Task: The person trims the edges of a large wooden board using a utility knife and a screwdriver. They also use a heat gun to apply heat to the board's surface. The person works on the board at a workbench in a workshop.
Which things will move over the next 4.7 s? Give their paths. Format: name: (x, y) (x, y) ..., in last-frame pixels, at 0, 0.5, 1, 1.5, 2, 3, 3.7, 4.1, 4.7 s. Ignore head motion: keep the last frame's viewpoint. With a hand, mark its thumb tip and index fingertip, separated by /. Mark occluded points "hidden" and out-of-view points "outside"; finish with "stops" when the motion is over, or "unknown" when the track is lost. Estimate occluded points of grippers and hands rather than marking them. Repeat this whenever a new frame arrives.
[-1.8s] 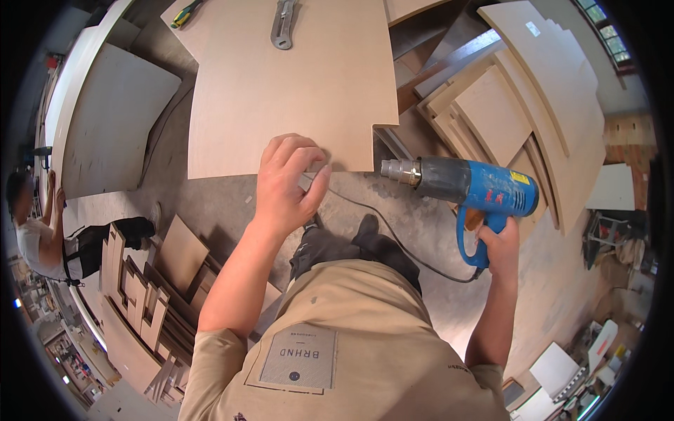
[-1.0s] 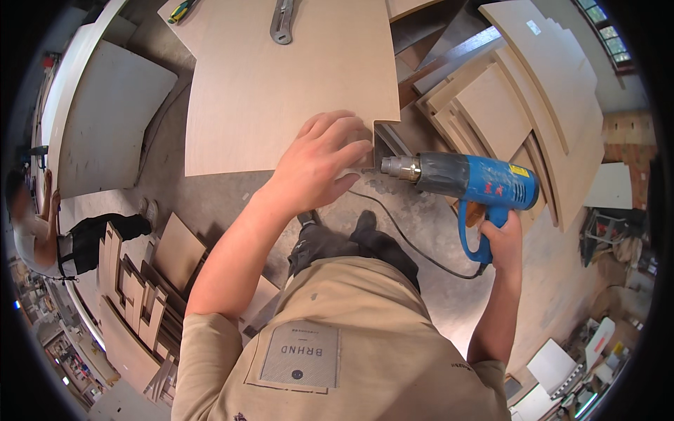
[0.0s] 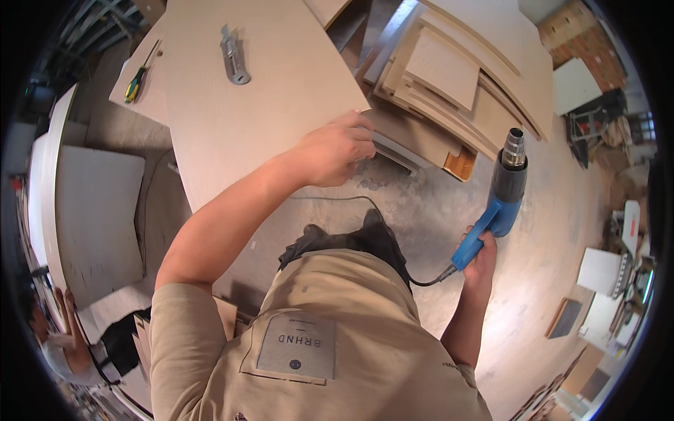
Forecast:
blue heat gun: (503, 202) (502, 228) (499, 252) (500, 253) (499, 254) (498, 235) (507, 224) (454, 91) (505, 189)
left hand: (350, 162)/(364, 157) (349, 157)/(365, 152) (350, 153)/(364, 148) (354, 151)/(364, 150) (355, 149)/(362, 149) (354, 160)/(368, 151) (366, 155)/(382, 147) (273, 166)/(271, 153) (244, 196)/(240, 184)
right hand: (479, 231)/(476, 224) (476, 245)/(468, 240) (472, 264)/(466, 259) (470, 265)/(465, 258) (470, 266)/(465, 259) (467, 251)/(462, 246) (482, 240)/(468, 235) (443, 147)/(420, 148) (480, 223)/(484, 221)

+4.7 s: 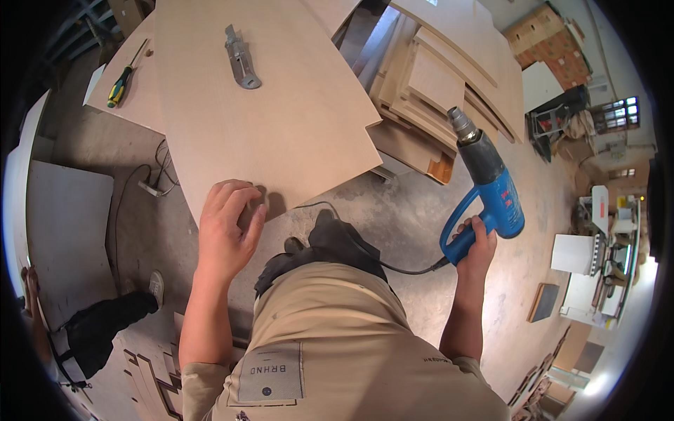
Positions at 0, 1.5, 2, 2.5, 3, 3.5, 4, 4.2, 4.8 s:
blue heat gun: (493, 187) (467, 189) (469, 184) (447, 94) (43, 106) (83, 58) (105, 38) stops
green and yellow screwdriver: (123, 80) (123, 80) (123, 80) (123, 80) (123, 80) (140, 59) (207, 101) (273, 168) (378, 234)
left hand: (259, 209)/(256, 196) (214, 217)/(194, 178) (213, 226)/(194, 188) (199, 217)/(176, 162) (68, 167)/(69, 176) (92, 82)/(93, 94) (112, 64)/(112, 72) (108, 70)/(106, 75) (112, 51)/(108, 45)
right hand: (474, 218)/(476, 217) (464, 226)/(465, 227) (466, 222)/(468, 224) (419, 148)/(397, 140) (73, 158)/(78, 161) (125, 93)/(145, 69) (196, 127)/(219, 85) (254, 189)/(282, 147) (361, 234)/(367, 230)

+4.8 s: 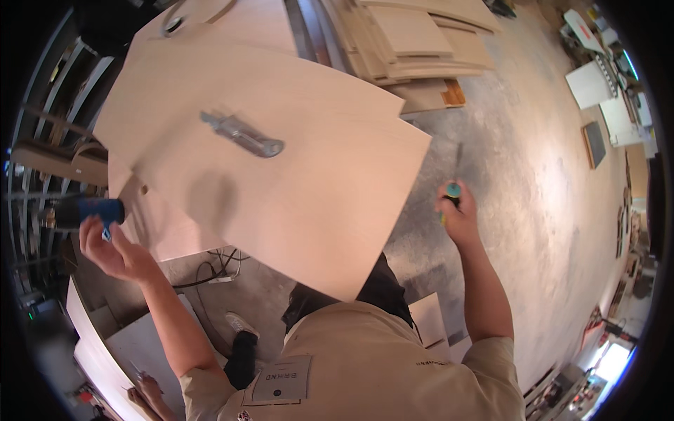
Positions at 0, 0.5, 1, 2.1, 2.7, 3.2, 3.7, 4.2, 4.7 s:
green and yellow screwdriver: (453, 191) (413, 137) (415, 136) (418, 141) (429, 147) (430, 147) (425, 148) (430, 139) (430, 141)
left hand: (113, 222)/(104, 221) (382, 85)/(364, 92) (383, 87)/(369, 101) (375, 79)/(359, 91) (374, 79)/(355, 91) (374, 79)/(354, 90) (370, 80)/(352, 90) (364, 74)/(343, 83) (362, 75)/(342, 85)
right hand: (440, 199)/(442, 193) (397, 145)/(406, 144) (401, 150)/(402, 148) (410, 156)/(412, 149) (414, 156)/(420, 152) (418, 153)/(421, 148) (405, 169)/(413, 153) (398, 165)/(396, 150) (396, 167)/(396, 154)

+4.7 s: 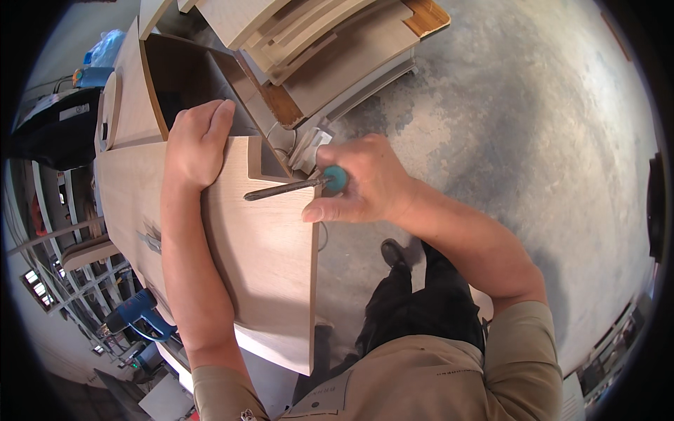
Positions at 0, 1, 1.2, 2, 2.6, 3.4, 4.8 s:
green and yellow screwdriver: (326, 180) (332, 192) (320, 180) (304, 182) (348, 152) (355, 163) (174, 310)
left hand: (228, 102)/(221, 124) (226, 105)/(219, 127) (226, 105)/(219, 127) (229, 105)/(220, 126) (263, 105)/(260, 121) (267, 100)/(267, 116) (240, 411)/(254, 405)
right hand: (304, 230)/(332, 177) (304, 233)/(330, 186) (302, 222)/(317, 171) (289, 211)/(322, 185) (327, 166)/(347, 161) (342, 168)/(364, 160) (169, 271)/(151, 257)

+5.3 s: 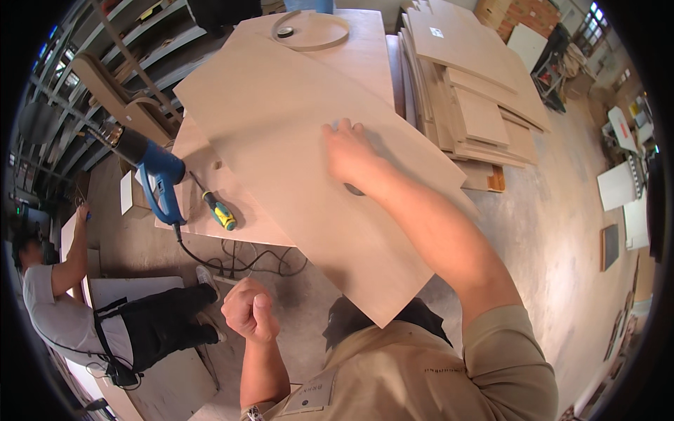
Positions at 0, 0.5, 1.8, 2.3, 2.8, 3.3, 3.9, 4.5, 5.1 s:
gray metal utility knife: (351, 174) (513, 128) (485, 217) (483, 214) (477, 206) (463, 181) (487, 208) stops
left hand: (259, 293)/(264, 301) (325, 213)/(316, 222) (429, 143)/(415, 148) (433, 141)/(419, 147) (411, 124)/(398, 130) stops
right hand: (340, 160)/(332, 136) (511, 157)/(502, 107) (489, 213)/(494, 207) (492, 210)/(490, 200) (488, 205)/(483, 193) (478, 180)/(476, 173) (496, 207)/(493, 198) stops

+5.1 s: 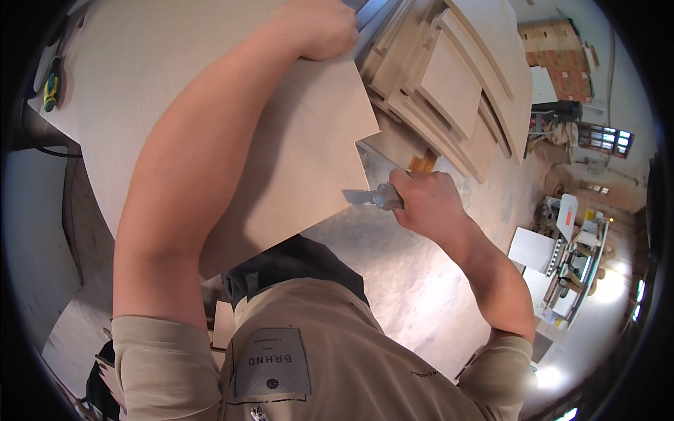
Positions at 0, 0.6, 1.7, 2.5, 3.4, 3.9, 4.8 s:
gray metal utility knife: (385, 197) (383, 187) (381, 176) (441, 133) (391, 266) (362, 320) (416, 309)
lit cigarette: hidden (248, 414) (248, 414) (248, 414) outside (331, 286) hidden
left hand: (344, 33)/(326, 35) (340, 39)/(324, 38) (341, 38)/(331, 39) (362, 24)/(338, 31) (332, 9)/(317, 9) (348, 23)/(328, 20) (347, 31)/(331, 26)
right hand: (399, 202)/(401, 188) (400, 196)/(402, 179) (403, 181)/(406, 169) (413, 141)/(421, 153) outside (354, 306)/(349, 289) (358, 345)/(341, 296)

